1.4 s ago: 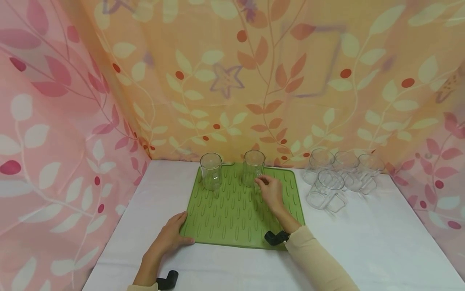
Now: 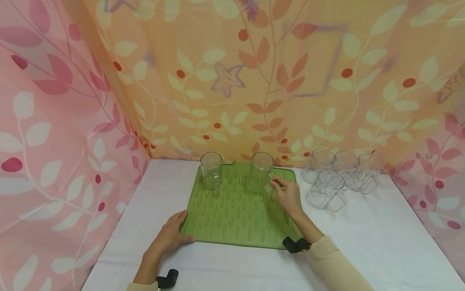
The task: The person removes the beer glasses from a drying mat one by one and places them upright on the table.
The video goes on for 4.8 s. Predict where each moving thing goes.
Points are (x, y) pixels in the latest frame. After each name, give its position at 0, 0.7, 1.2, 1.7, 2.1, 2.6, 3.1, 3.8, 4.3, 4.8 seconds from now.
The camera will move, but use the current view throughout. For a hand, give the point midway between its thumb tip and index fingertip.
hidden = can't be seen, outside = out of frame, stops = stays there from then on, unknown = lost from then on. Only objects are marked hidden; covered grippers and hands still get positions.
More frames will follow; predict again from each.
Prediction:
clear glass beer mug: (260, 173) (263, 177) (265, 179) (264, 183) (264, 184) (262, 189) (260, 190) (259, 192) (256, 192) (255, 193)
right hand: (270, 182) (276, 186) (279, 191) (278, 194) (280, 197) (278, 202) (277, 203) (274, 205) stops

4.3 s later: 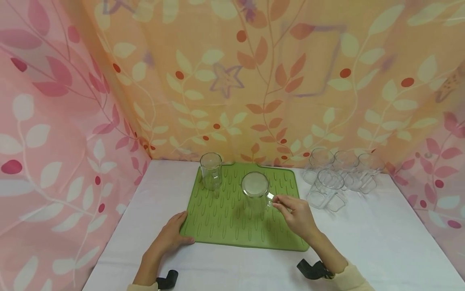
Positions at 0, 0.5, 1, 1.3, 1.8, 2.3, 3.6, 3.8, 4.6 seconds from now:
clear glass beer mug: (256, 192) (254, 193) (252, 194) (251, 195) (251, 197) (249, 198) (247, 200) (246, 200) (244, 196)
left hand: (188, 228) (192, 214) (210, 198) (222, 193) (234, 192) (238, 191) (238, 198) (237, 199) (238, 202)
right hand: (273, 205) (272, 207) (270, 209) (268, 210) (265, 214) (265, 217) (266, 216) (270, 213) (277, 203)

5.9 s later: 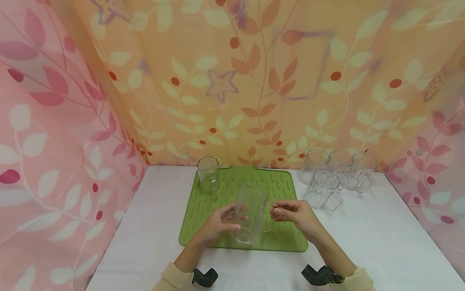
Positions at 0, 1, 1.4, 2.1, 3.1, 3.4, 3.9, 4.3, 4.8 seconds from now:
clear glass beer mug: (251, 216) (254, 220) (256, 220) (266, 207) (291, 190) (299, 184) (317, 175) (337, 171) (352, 174)
left hand: (242, 216) (246, 221) (246, 220) (242, 223) (221, 222) (213, 222) (199, 223) (193, 226) (190, 230)
right hand: (272, 209) (275, 216) (279, 218) (291, 208) (319, 198) (327, 193) (347, 187) (365, 184) (381, 187)

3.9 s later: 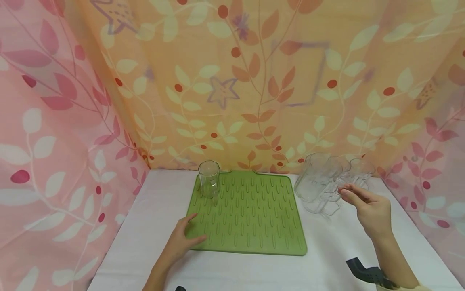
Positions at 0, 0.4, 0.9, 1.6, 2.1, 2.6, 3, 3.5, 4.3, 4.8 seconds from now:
clear glass beer mug: (315, 178) (334, 174) (349, 177) (364, 181) (367, 187) (359, 194) (351, 197) (345, 200) stops
left hand: (199, 226) (193, 229) (191, 232) (189, 235) stops
right hand: (344, 190) (361, 187) (377, 190) (399, 197) (397, 202) (384, 209) (374, 212) (366, 214) (370, 212) (364, 206)

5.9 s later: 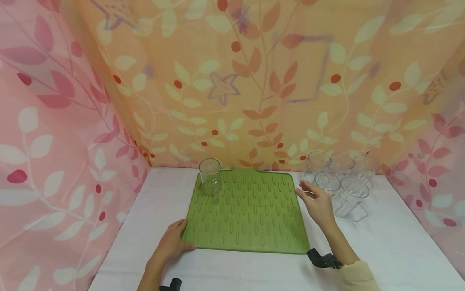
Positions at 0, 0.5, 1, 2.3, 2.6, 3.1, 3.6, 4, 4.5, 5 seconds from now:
clear glass beer mug: (211, 177) (211, 177) (211, 177) (211, 177) (210, 177) (211, 177) (212, 178) (216, 179) (220, 181) (223, 182)
right hand: (298, 187) (267, 184) (243, 187) (211, 193) (210, 192) (214, 190) (218, 188) (225, 184) (231, 186) (236, 187)

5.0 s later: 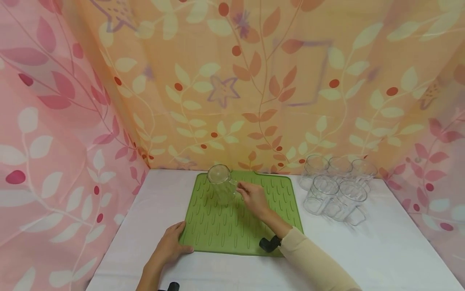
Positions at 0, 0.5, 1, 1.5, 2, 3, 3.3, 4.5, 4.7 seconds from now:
clear glass beer mug: (222, 184) (225, 182) (236, 181) (246, 185) (253, 189) (252, 191) (252, 192) (246, 196) (245, 197)
right hand: (235, 189) (240, 189) (253, 187) (264, 192) (272, 198) (271, 201) (272, 201) (265, 207) (263, 209)

